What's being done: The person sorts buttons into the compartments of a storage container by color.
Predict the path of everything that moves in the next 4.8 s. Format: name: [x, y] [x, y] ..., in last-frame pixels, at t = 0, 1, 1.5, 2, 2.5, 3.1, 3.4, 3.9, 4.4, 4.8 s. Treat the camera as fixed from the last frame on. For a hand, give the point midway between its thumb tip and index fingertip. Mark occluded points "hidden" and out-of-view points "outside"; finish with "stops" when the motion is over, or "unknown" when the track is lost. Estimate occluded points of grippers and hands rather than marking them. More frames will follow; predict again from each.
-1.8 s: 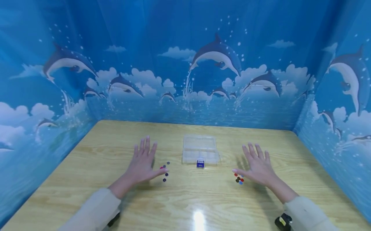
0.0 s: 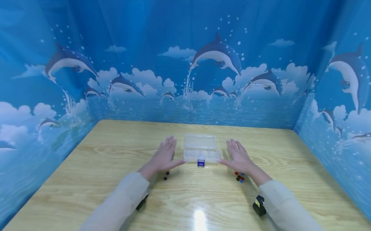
left hand: [180, 149] [187, 147] [188, 148] unknown
right hand: [223, 150] [213, 147] stops

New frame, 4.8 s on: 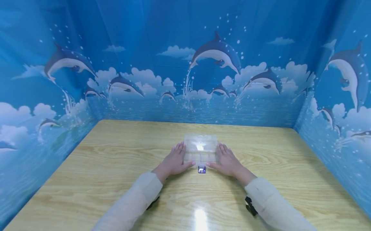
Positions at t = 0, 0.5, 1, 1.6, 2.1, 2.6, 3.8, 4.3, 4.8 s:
clear plastic compartment box with blue tag: [201, 151] [202, 153] [202, 155] [202, 156] [202, 157] hidden [202, 163] stops

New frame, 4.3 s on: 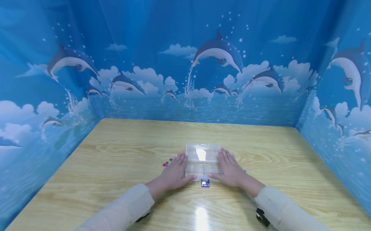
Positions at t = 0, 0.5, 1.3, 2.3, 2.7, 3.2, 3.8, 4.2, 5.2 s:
left hand: [191, 166] [190, 165] [176, 156] [163, 162] [163, 165] [164, 165] [163, 165] [163, 165] [166, 161]

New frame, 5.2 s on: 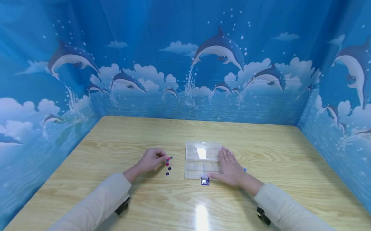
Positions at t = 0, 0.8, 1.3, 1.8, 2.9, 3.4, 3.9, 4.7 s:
pink button: [168, 159] [177, 157] [182, 158] [186, 159] [192, 161] [191, 168] stops
left hand: [167, 159] [175, 158] [180, 158] [185, 158] [191, 162] [189, 160] [188, 158] [179, 156]

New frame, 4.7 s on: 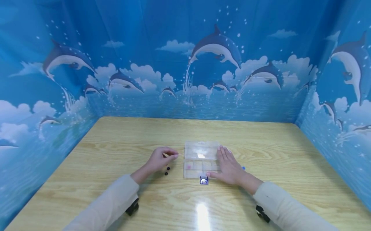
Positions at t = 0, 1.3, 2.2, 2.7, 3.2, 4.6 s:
pink button: hidden hidden [166, 164] [166, 164] [165, 163] [174, 159]
left hand: [178, 155] [166, 164] [166, 164] [165, 165] [165, 164] [171, 159]

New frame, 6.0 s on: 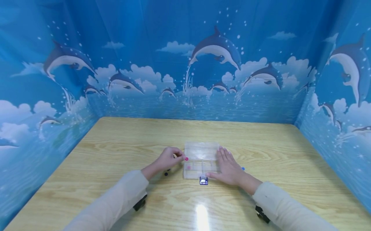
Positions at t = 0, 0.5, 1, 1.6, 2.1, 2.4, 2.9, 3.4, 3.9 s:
left hand: [184, 159] [186, 160] [188, 162] [185, 159] [182, 158] [180, 159] [176, 162] [172, 164] [169, 168]

